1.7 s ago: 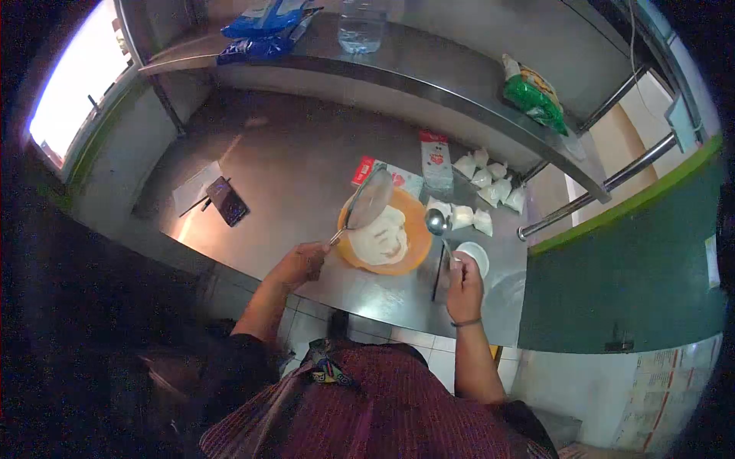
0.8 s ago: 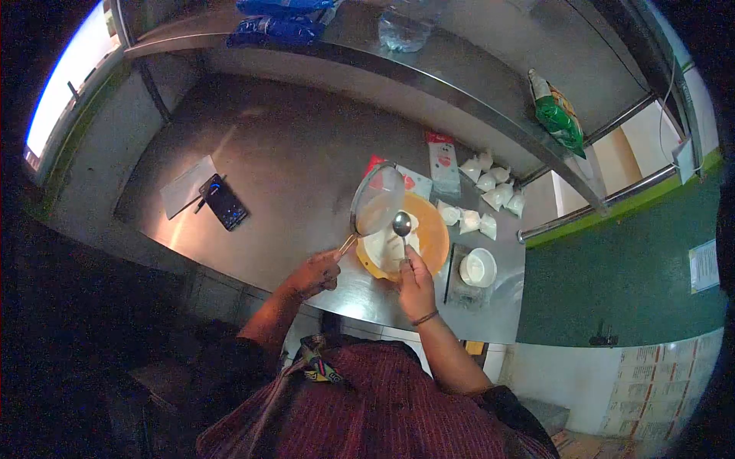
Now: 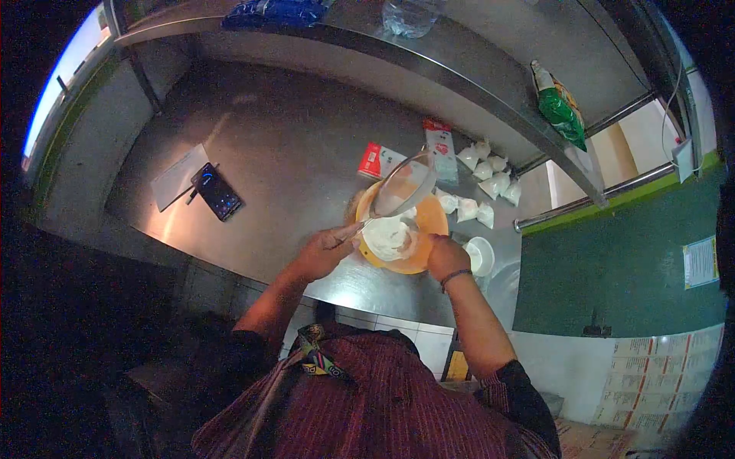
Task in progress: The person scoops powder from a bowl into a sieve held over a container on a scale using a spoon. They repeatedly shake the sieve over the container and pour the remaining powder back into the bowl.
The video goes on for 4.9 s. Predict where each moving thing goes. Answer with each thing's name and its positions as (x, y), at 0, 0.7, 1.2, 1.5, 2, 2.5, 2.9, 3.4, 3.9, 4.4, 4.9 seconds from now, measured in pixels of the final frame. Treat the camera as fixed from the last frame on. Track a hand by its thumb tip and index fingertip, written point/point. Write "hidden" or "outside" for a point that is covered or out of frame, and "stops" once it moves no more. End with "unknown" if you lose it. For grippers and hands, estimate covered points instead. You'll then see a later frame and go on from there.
round metal mesh sieve: (404, 187) (402, 194) (407, 201) (413, 198) (389, 180) (407, 208) (470, 236) (487, 248) (494, 254) (497, 254) (501, 255)
metal spoon: (418, 233) (397, 251) (391, 250) (401, 248) (424, 255) (434, 244) (479, 255) (505, 264) (501, 267) (500, 270) (497, 272)
left hand: (358, 240)/(363, 222) (364, 251)/(365, 232) (368, 252)/(369, 231) (365, 256)/(362, 229) (348, 245)/(344, 214) (363, 264)/(358, 237) (426, 280)/(422, 254) (448, 290)/(448, 269) (461, 297)/(458, 276) (466, 294)/(465, 273) (469, 295)/(469, 274)
right hand: (433, 247)/(431, 237) (412, 259)/(406, 256) (405, 258)/(401, 255) (419, 259)/(412, 255) (442, 274)/(434, 265) (450, 262)/(442, 253) (491, 274)/(484, 264) (512, 280)/(511, 268) (505, 288)/(512, 268) (506, 290)/(511, 272) (502, 292)/(506, 274)

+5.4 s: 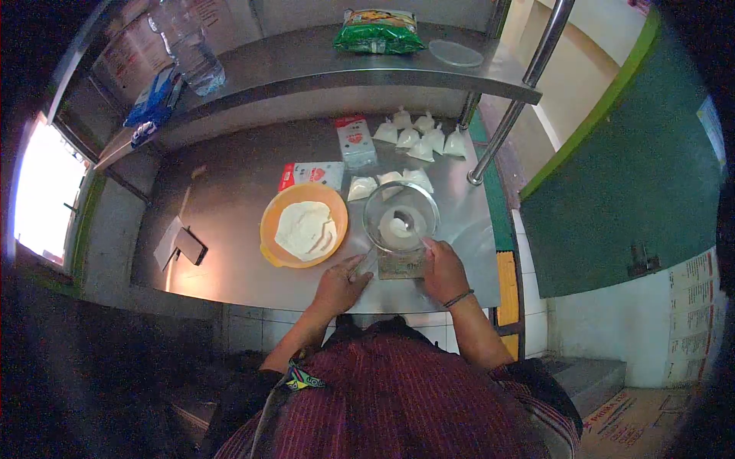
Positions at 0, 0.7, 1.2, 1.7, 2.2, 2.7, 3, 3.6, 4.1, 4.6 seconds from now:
right hand: (428, 260)/(423, 237) (430, 257)/(429, 235) (420, 260)/(415, 246) (440, 248)/(436, 229) (424, 272)/(422, 248) (432, 259)/(426, 241) (429, 274)/(426, 249) (429, 258)/(425, 241) (439, 253)/(436, 236) (440, 251)/(438, 233)

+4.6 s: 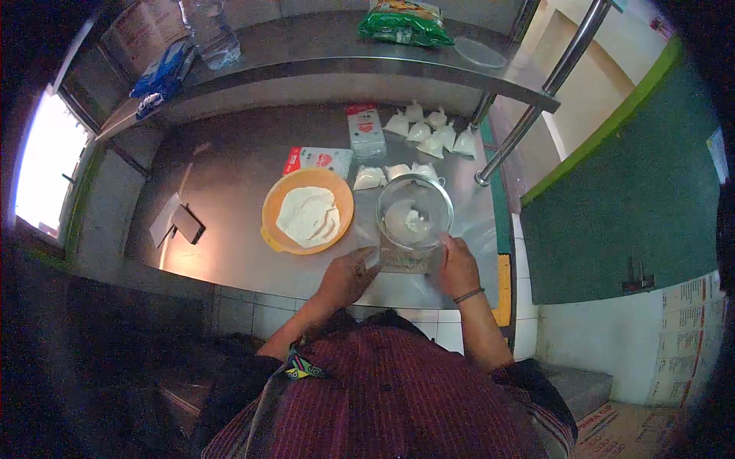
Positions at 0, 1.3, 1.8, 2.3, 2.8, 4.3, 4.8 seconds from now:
round metal mesh sieve: (415, 212) (406, 211) (407, 212) (410, 213) (416, 208) (293, 198) (267, 196)
metal spoon: (433, 228) (425, 225) (420, 236) (428, 224) (436, 220) (363, 195) (302, 202)
left hand: (379, 266)/(375, 244) (371, 267)/(364, 249) (372, 270)/(368, 248) (375, 267)/(370, 247) (380, 263)/(374, 244) (263, 255)/(271, 244) (249, 249)/(265, 242)
right hand: (445, 248)/(445, 231) (441, 235)/(440, 227) (433, 241)/(430, 238) (452, 251)/(446, 232) (453, 248)/(451, 231) (382, 220)/(379, 213) (312, 220)/(317, 215)

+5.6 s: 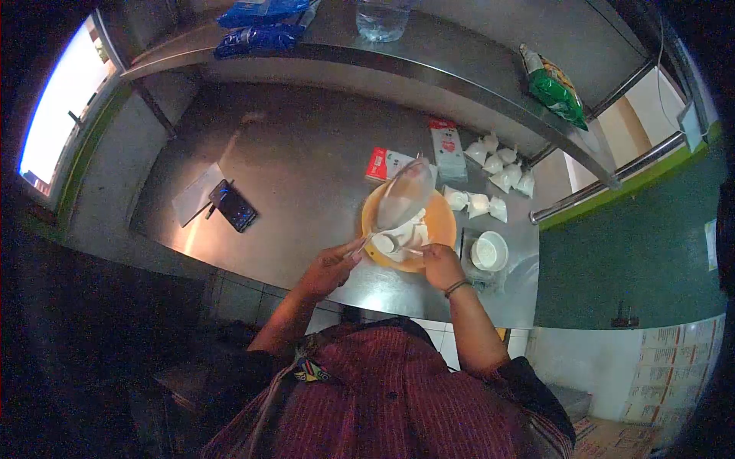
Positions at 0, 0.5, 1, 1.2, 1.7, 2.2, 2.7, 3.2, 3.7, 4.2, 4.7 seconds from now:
round metal mesh sieve: (404, 195) (390, 188) (400, 203) (451, 221) (506, 249) stops
metal spoon: (403, 248) (433, 251) (455, 240) (484, 244) (521, 262) stops
left hand: (358, 254)/(364, 240) (348, 252)/(344, 224) (360, 264)/(355, 238) (406, 271)/(403, 247) (468, 287)/(469, 265) (478, 291)/(479, 269) (478, 292)/(476, 271) stops
right hand: (424, 249)/(422, 250) (453, 261)/(445, 259) (481, 261)/(472, 255) (503, 266)/(493, 259) (536, 279)/(529, 271) (527, 282)/(528, 266) (531, 279)/(527, 267) (527, 285)/(526, 271) (528, 281)/(529, 268) stops

